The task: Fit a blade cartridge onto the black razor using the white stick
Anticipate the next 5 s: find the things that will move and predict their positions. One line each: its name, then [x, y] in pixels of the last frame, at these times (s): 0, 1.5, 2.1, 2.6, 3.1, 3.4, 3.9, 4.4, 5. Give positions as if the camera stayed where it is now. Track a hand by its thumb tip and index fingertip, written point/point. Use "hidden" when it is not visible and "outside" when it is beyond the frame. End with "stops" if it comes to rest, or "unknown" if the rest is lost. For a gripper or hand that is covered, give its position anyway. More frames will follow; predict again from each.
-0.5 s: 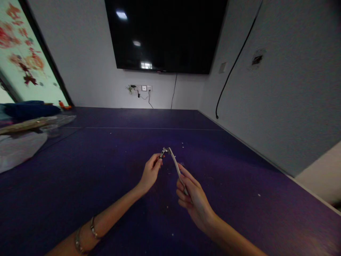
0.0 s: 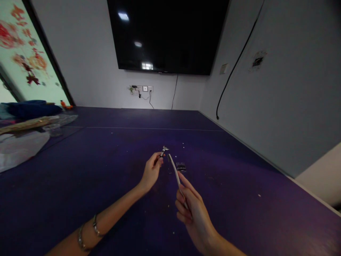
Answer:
black and gray razor: [161, 154] [167, 159] [166, 159] [164, 157] [167, 162] [170, 163] [172, 176] [171, 179] [168, 171]
white toothbrush-like stick: [177, 177] [181, 171] [179, 178] [194, 147] [186, 159] [188, 163] [188, 163] [187, 165] [192, 162]
left hand: [163, 158]/[165, 156] [169, 163]/[169, 161] [169, 163]/[170, 161] [167, 161]/[169, 160] [170, 164]/[172, 168] [172, 165]/[174, 170] [172, 169]/[176, 177] [172, 169]/[176, 179] [170, 166]/[173, 174]
right hand: [181, 183]/[177, 171] [182, 179]/[180, 167] [180, 183]/[178, 172] [198, 150]/[189, 159] [189, 156]/[193, 169] [191, 159]/[193, 171] [191, 161]/[192, 172] [190, 162]/[192, 173] [193, 159]/[197, 171]

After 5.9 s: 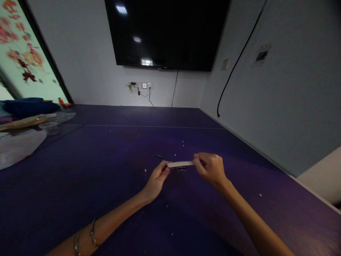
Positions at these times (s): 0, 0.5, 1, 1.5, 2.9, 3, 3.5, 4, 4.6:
white toothbrush-like stick: [188, 164] [188, 164] [189, 166] [193, 164] [172, 189] [174, 187] [179, 177] [175, 183] [184, 147]
right hand: [195, 156]/[200, 167] [195, 157]/[200, 167] [194, 158]/[199, 169] [196, 158]/[202, 169] [173, 194]/[168, 206] [174, 192]/[170, 203] [179, 189]/[174, 199] [176, 191]/[171, 201] [186, 152]/[183, 153]

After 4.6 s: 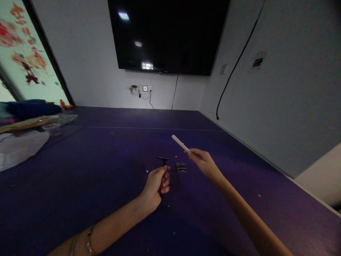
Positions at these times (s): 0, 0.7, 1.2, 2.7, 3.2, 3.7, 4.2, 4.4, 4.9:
black and gray razor: [164, 173] [165, 176] [165, 176] [168, 166] [167, 165] [163, 163] stops
white toothbrush-like stick: [185, 148] [179, 160] [179, 160] [190, 159] [190, 158] [191, 154] [189, 165] [180, 178] [176, 182]
left hand: [168, 166]/[169, 168] [169, 170]/[171, 171] [169, 169]/[171, 171] [173, 168]/[176, 167] [173, 166]/[175, 167] [168, 160]/[170, 160] [164, 156]/[166, 155] stops
right hand: [187, 153]/[184, 154] [181, 160]/[184, 169] [180, 160]/[184, 168] [190, 159]/[196, 167] [192, 157]/[197, 166] [193, 156]/[191, 156] [185, 160]/[189, 170] [178, 172]/[180, 179] [176, 176]/[179, 180]

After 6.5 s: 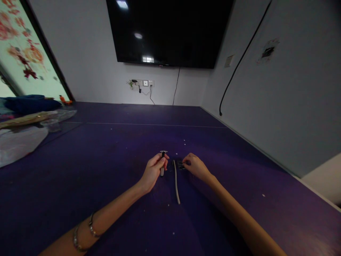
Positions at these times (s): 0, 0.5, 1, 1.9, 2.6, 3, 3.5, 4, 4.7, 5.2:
black and gray razor: [163, 164] [164, 164] [168, 167] [169, 172] [169, 173] [169, 173] [169, 173] [164, 167] [163, 166] [166, 171]
dark blade cartridge: [182, 164] [180, 156] [177, 155] [171, 160] [170, 161] [170, 161] [170, 160] [168, 151] [164, 149] [165, 155]
left hand: [167, 158]/[168, 159] [169, 159]/[170, 158] [175, 171]/[172, 169] [177, 175]/[168, 174] [176, 174]/[168, 174] [176, 175]/[168, 174] [176, 173]/[167, 174] [169, 160]/[170, 158] [167, 156]/[172, 157] [150, 150]/[149, 160]
right hand: [185, 163]/[182, 164] [185, 157]/[179, 156] [183, 156]/[176, 155] [178, 161]/[170, 160] [177, 162]/[170, 162] [178, 163]/[170, 162] [177, 163]/[170, 162] [181, 153]/[177, 152] [163, 176]/[165, 183] [166, 176]/[172, 186]

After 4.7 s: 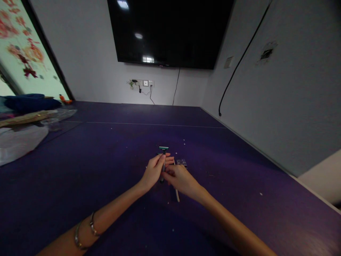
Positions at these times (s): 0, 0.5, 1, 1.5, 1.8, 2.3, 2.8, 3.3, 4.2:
black and gray razor: [163, 165] [164, 171] [164, 174] [168, 176] stops
dark blade cartridge: [160, 154] [160, 154] [160, 154] [160, 154] [160, 154] [161, 154] [162, 150] [178, 156] [182, 156]
dark blade cartridge: [164, 148] [165, 154] [166, 161] [165, 161] [165, 161] [165, 161] [165, 161] hidden hidden
left hand: [167, 155]/[172, 156] [150, 149]/[149, 158] [146, 148]/[146, 153] [147, 155]/[149, 153] [152, 156]/[153, 153] [158, 154]/[159, 154] [159, 152]/[160, 152] [173, 158]/[175, 158] [175, 160]/[177, 154]
right hand: [163, 174]/[165, 182] [166, 174]/[171, 184] [166, 178]/[170, 184] [172, 171]/[179, 179] [182, 167]/[187, 174] [185, 165]/[188, 170] [187, 160]/[186, 164] [184, 158]/[179, 155] [187, 158]/[183, 157]

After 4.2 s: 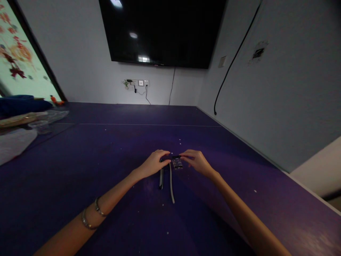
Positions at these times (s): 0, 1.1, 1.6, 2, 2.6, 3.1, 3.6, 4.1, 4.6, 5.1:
black and gray razor: [161, 176] [161, 176] [161, 176] [161, 176] [161, 176] [161, 176] [161, 176] [162, 175] [166, 167] [186, 172]
dark blade cartridge: hidden hidden hidden hidden hidden hidden hidden [160, 162] [165, 150] [183, 150]
left hand: [171, 160]/[172, 154] [175, 168]/[178, 157] [175, 168]/[178, 156] [174, 168]/[178, 156] [175, 168]/[178, 157] [174, 168]/[178, 157] [166, 162]/[163, 163] [166, 175]/[158, 179] [167, 168]/[163, 172] [181, 174]/[175, 176]
right hand: [182, 157]/[178, 157] [182, 163]/[178, 163] [182, 164]/[178, 163] [183, 163]/[180, 162] [180, 162]/[178, 163] [179, 162]/[177, 163] [185, 158]/[182, 159] [185, 159]/[182, 159] [172, 160]/[172, 159] [184, 162]/[183, 161]

